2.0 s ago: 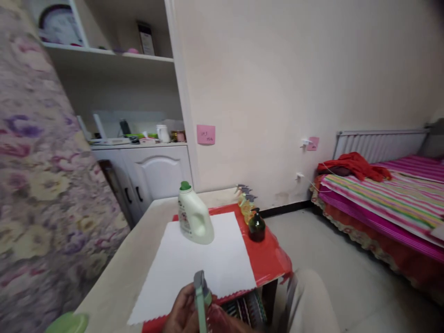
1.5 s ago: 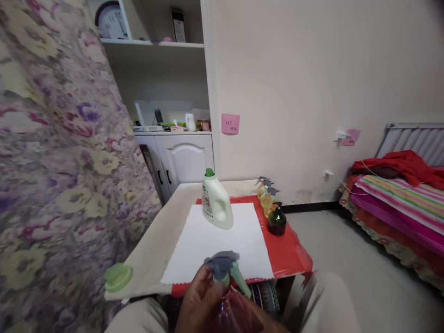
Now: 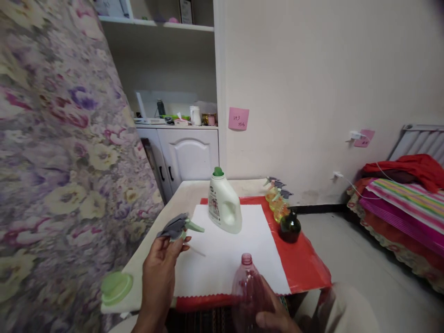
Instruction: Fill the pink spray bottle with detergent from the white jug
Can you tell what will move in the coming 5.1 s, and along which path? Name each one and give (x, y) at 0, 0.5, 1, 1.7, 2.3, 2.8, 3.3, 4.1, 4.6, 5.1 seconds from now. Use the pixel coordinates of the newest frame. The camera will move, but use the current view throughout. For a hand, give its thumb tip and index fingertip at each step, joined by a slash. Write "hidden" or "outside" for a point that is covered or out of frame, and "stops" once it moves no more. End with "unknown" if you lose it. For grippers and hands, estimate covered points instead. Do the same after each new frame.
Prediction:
pink spray bottle: (248, 295) (219, 254) (213, 247) (213, 249) (210, 258) stops
grey and green trigger spray head: (176, 228) (177, 223) (179, 225) (190, 236) stops
white detergent jug with green spout: (224, 203) (224, 203) (224, 203) (224, 203) (224, 203) (224, 203) (220, 203) (251, 234) (257, 256) (261, 257)
left hand: (183, 237)/(179, 235) (180, 227)/(179, 228) (178, 231)/(179, 233) (186, 239)/(188, 242) (187, 236)/(189, 233) (214, 239)/(217, 230) (215, 232)/(220, 230) (213, 238)/(217, 235) (214, 244)/(217, 237) (213, 250)/(216, 244)
right hand: (265, 329)/(248, 270) (220, 267)/(228, 241) (214, 262)/(223, 234) (214, 266)/(224, 235) (232, 247)/(238, 232) (232, 204)/(231, 207) (229, 195)/(230, 209) (258, 217)/(272, 241) (252, 248)/(269, 257) (255, 254)/(270, 258)

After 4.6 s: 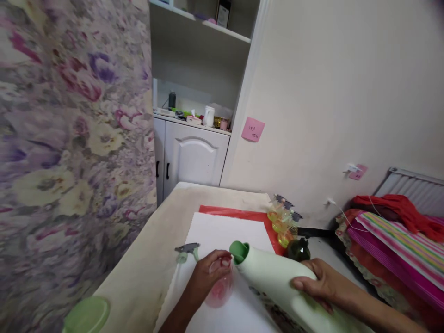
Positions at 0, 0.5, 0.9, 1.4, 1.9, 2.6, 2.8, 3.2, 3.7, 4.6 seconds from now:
white detergent jug with green spout: (288, 290) (289, 291) (290, 291) (288, 280) (290, 276) (291, 273) (291, 273) (291, 271) (291, 269) (290, 267)
left hand: (229, 266)/(232, 257) (229, 274)/(231, 267) (230, 274)/(233, 266) (234, 269)/(235, 261) stops
right hand: (291, 281)/(304, 294) (289, 288)/(302, 294) (290, 290)/(304, 294) (290, 280)/(304, 284) (289, 276)/(303, 278) (290, 277)/(301, 274) (289, 276)/(302, 274) (289, 276)/(303, 272) (289, 276)/(304, 271) (286, 275)/(302, 268)

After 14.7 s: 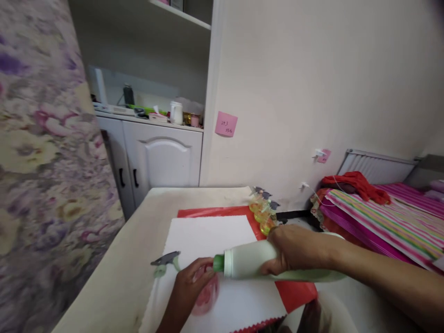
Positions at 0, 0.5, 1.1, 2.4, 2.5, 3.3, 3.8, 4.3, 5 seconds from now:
white detergent jug with green spout: (267, 259) (271, 279) (268, 272) (265, 262) stops
right hand: (264, 273)/(276, 255) (268, 281)/(277, 276) (265, 277)/(278, 268) (263, 272)/(274, 260) stops

